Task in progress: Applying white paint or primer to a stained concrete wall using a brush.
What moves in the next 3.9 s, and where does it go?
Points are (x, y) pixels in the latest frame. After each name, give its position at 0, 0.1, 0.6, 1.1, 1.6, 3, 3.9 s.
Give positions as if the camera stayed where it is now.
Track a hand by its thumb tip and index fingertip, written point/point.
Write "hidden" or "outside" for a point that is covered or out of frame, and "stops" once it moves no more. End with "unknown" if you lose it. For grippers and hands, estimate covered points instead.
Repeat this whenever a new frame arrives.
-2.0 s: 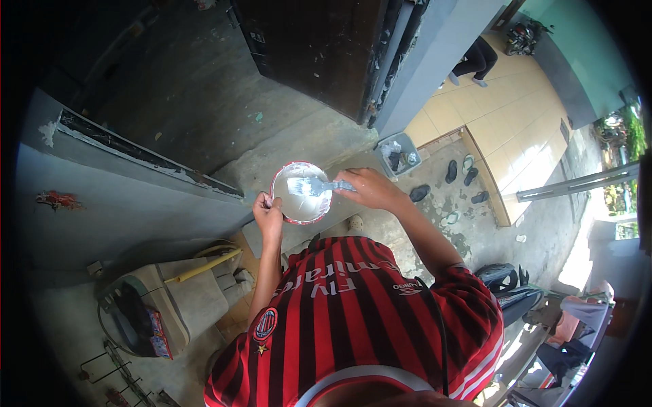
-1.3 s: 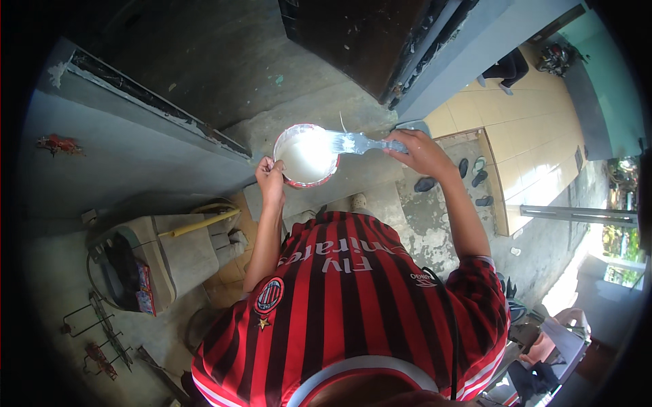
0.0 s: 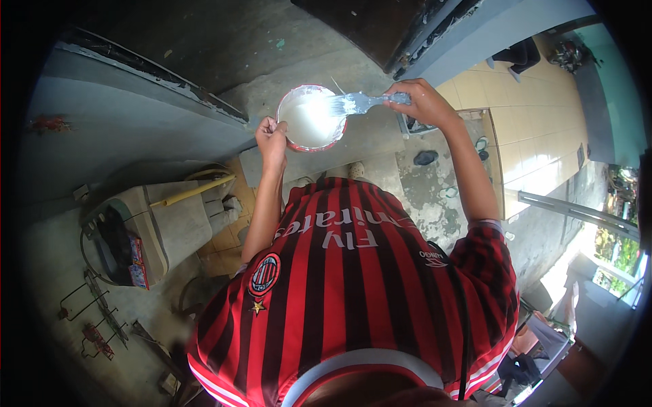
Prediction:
small red-rimmed paint bucket: (312, 118) (310, 118) (309, 123) (299, 120) (289, 124) (232, 214) (241, 298)
paintbrush with blue-gray handle: (367, 102) (371, 101) (360, 104) (340, 113) (334, 109) (228, 201) (229, 295)
left hand: (284, 124)/(278, 130) (283, 125)/(276, 130) (284, 130)/(278, 134) (277, 130)/(273, 135) (267, 135)/(262, 141) (233, 234)/(234, 239) (252, 308)/(255, 312)
right hand: (389, 104)/(391, 97) (393, 103)/(396, 96) (385, 109)/(383, 95) (371, 120)/(364, 107) (355, 105)/(359, 97) (233, 192)/(229, 181) (226, 291)/(220, 285)

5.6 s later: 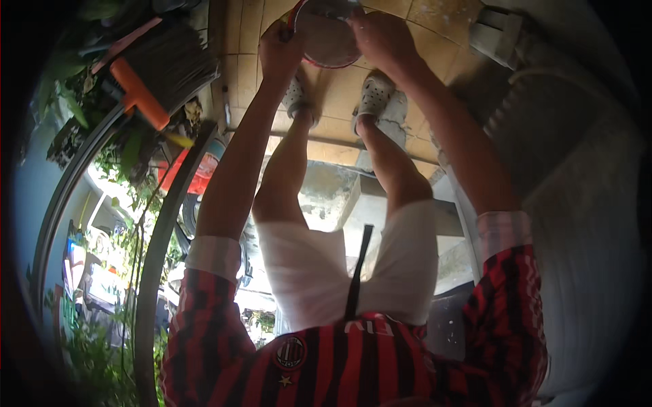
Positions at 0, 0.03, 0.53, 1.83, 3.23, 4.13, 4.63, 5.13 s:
small red-rimmed paint bucket: (330, 33) (328, 24) (343, 5) (348, 9) stops
paintbrush with blue-gray handle: (341, 12) (341, 9) outside (369, 2) (390, 14) (386, 18) (385, 16) (384, 10)
left hand: (299, 36)/(292, 39) (303, 29)/(296, 32) (321, 4)/outside (309, 20)/outside unknown
right hand: (354, 28)/(359, 26) (355, 22)/(359, 22) outside (387, 5)/(392, 3) (407, 28)/(413, 23) (406, 32)/(411, 26) (404, 28)/(408, 22) (404, 20)/(405, 15)

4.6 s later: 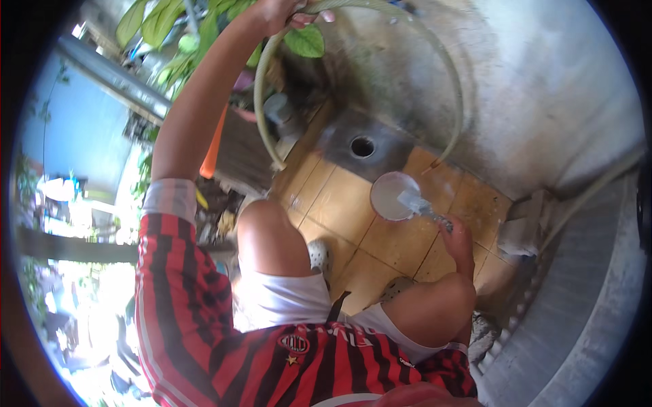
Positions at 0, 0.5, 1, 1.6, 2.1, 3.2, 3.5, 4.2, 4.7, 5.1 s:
paintbrush with blue-gray handle: (425, 210) (425, 209) (423, 200) (434, 204) (422, 205) (436, 207) (432, 215) (460, 199) (485, 129) hidden
short pale green hose: (351, 3) (159, 177) (78, 248) (127, 393) (191, 360) (235, 291) (235, 291) hidden hidden hidden
left hand: outside (100, 88)/(145, 72) (66, 282)/(79, 263) (121, 406)/(123, 399) (185, 373)/(187, 371) (209, 284)/(209, 288) (205, 217)/(200, 213) (356, 204)/(354, 186) (365, 180)/(363, 174) (370, 183)/(364, 179)
right hand: (439, 223)/(444, 218) (441, 219)/(443, 215) (442, 211)/(443, 207) (449, 210)/(448, 206) (433, 212)/(434, 207) (462, 219)/(465, 216) (454, 216)/(448, 224) (492, 221)/(483, 224) (520, 157)/(518, 158) unknown

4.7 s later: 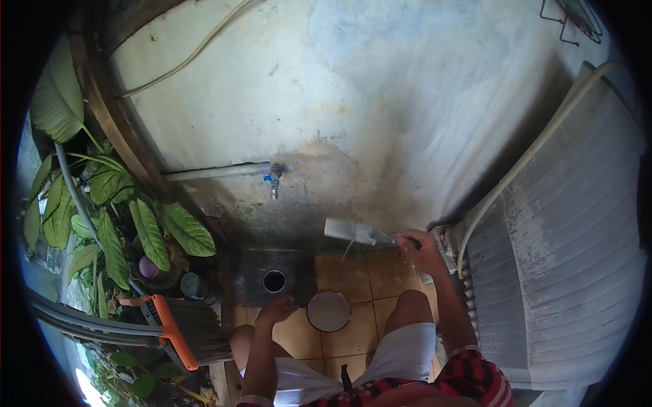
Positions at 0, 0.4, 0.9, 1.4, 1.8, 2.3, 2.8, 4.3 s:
paintbrush with blue-gray handle: (368, 235) (364, 47) (443, 107) (351, 73) (445, 79) (288, 104) (400, 65) (424, 100)
right hand: (401, 239)/(400, 239) (392, 83)/(394, 70) (463, 136)/(468, 134) (366, 109)/(367, 96) (465, 109)/(469, 105) (325, 128)/(325, 115) (403, 102)/(408, 98) (438, 124)/(441, 125)

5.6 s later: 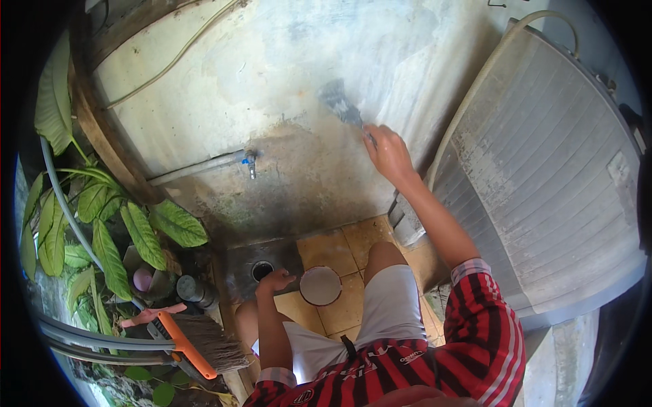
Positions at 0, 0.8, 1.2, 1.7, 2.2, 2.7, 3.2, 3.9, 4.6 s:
paintbrush with blue-gray handle: (350, 115) (432, 47) (419, 44) (415, 24) (408, 38) (429, 39) (456, 28) (414, 49) (432, 71)
left hand: (295, 278)/(287, 274) (306, 328)/(304, 328) (278, 383)/(276, 380) outside outside outside outside outside outside
right hand: (372, 133)/(372, 126) (440, 71)/(442, 69) (435, 66)/(438, 63) (425, 45)/(430, 40) (416, 58)/(420, 56) (433, 58)/(434, 63) (475, 47)/(474, 51) (411, 70)/(411, 79) (448, 90)/(444, 94)

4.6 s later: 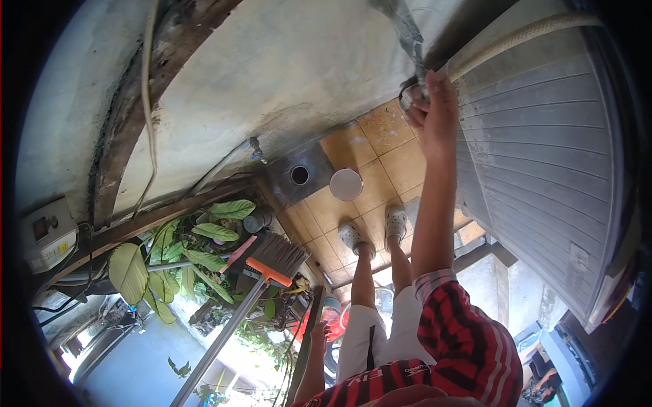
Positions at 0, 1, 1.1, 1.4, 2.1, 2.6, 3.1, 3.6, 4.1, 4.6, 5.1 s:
paintbrush with blue-gray handle: (411, 41) (307, 94) (293, 100) (351, 82) (284, 119) (327, 105) (354, 191) (350, 183) (357, 189) (365, 190) (364, 191)
left hand: (318, 317)/(321, 317) (321, 320)/(325, 319) (322, 320)/(325, 319) (322, 325)/(326, 324) (336, 329)/(339, 328) (336, 329)/(340, 328) (341, 344)/(345, 344) (346, 354)/(349, 354) (339, 337)/(343, 336) (335, 298)/(338, 299) (335, 299)/(338, 299)
right hand: (429, 76)/(425, 78) (332, 120)/(338, 126) (323, 128)/(329, 134) (371, 105)/(372, 109) (313, 144)/(312, 139) (335, 134)/(336, 132) (358, 200)/(361, 201) (352, 193)/(353, 194) (368, 192)/(369, 195) (376, 199)/(376, 201) (376, 200)/(376, 202)

